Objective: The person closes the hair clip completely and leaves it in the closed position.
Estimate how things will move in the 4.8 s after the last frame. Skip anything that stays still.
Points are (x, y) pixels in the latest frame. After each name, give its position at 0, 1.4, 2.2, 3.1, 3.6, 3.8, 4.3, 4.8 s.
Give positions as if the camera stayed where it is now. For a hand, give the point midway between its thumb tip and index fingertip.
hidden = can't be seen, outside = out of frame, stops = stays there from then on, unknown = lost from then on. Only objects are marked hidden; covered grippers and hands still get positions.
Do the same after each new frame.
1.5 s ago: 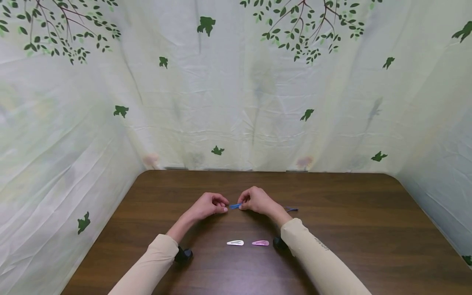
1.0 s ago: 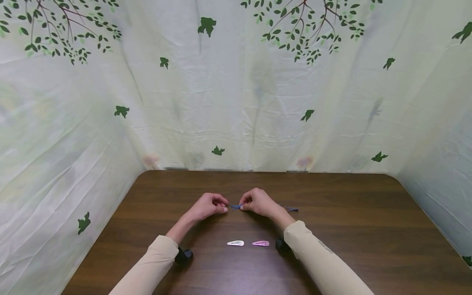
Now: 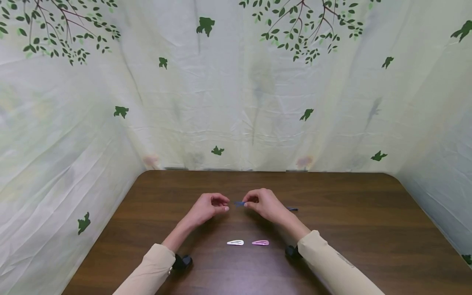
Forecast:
blue snap hair clip: (240, 205) (255, 216) (262, 230) (260, 237) stops
left hand: (223, 205) (232, 216) (241, 230) (250, 240) stops
right hand: (237, 204) (253, 218) (262, 233) (259, 239) stops

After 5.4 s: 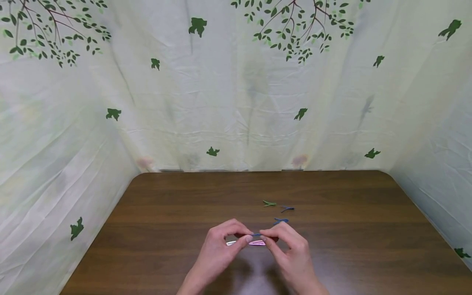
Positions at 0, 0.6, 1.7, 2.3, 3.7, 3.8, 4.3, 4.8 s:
blue snap hair clip: (257, 235) (257, 235) (270, 236) (279, 236) (285, 241) stops
left hand: (247, 238) (245, 237) (257, 239) (265, 238) (271, 243) (271, 244) (271, 244) (267, 227)
right hand: (253, 236) (254, 237) (266, 239) (275, 238) (281, 243) (282, 243) (282, 243) (283, 229)

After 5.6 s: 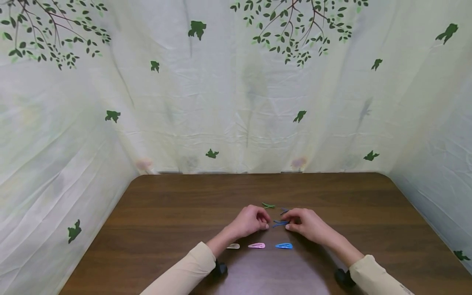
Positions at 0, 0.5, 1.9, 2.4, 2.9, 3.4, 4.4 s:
blue snap hair clip: (280, 223) (280, 222) (276, 223) (272, 225) (268, 231) (263, 241) (258, 243)
left hand: (262, 224) (262, 223) (253, 221) (248, 226) (243, 235) (243, 243) (247, 246)
right hand: (277, 223) (276, 223) (273, 223) (269, 225) (265, 231) (262, 241) (256, 244)

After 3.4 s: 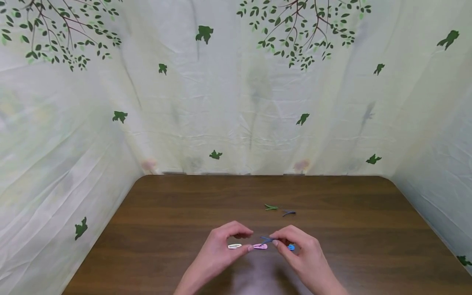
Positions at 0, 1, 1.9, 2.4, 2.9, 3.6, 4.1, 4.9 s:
blue snap hair clip: (267, 240) (261, 242) (260, 244) (260, 247) (258, 243) (260, 244) (254, 247) (245, 254)
left hand: (247, 242) (251, 245) (249, 245) (249, 248) (248, 245) (248, 247) (242, 250) (232, 256)
right hand: (265, 241) (259, 243) (260, 245) (258, 247) (258, 242) (256, 246) (251, 250) (241, 257)

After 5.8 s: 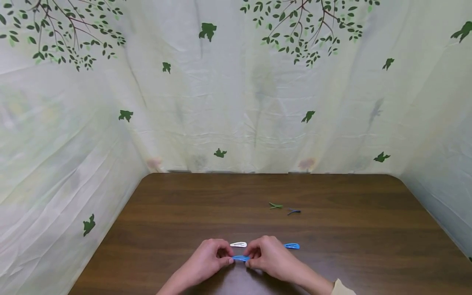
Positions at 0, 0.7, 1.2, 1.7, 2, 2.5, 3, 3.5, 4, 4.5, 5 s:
left hand: (226, 259) (224, 260) (224, 261) (223, 259) (221, 253) (231, 236) (240, 223) (245, 216) (250, 208) (255, 205) (258, 205)
right hand: (238, 262) (236, 262) (236, 263) (237, 262) (241, 260) (253, 248) (268, 233) (272, 220) (274, 210) (274, 206) (273, 206)

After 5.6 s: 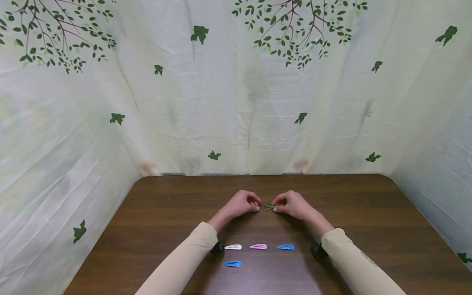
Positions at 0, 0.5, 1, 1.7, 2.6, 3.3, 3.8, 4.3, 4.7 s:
green snap hair clip: (269, 207) (270, 207) (271, 206) (270, 210) (267, 217) (263, 232) (262, 238) (260, 240) (258, 241)
left hand: (253, 206) (253, 206) (248, 206) (246, 210) (242, 219) (243, 229) (246, 236) (249, 242) (250, 243)
right hand: (266, 208) (267, 208) (268, 208) (268, 211) (265, 219) (262, 234) (262, 239) (259, 242) (258, 245)

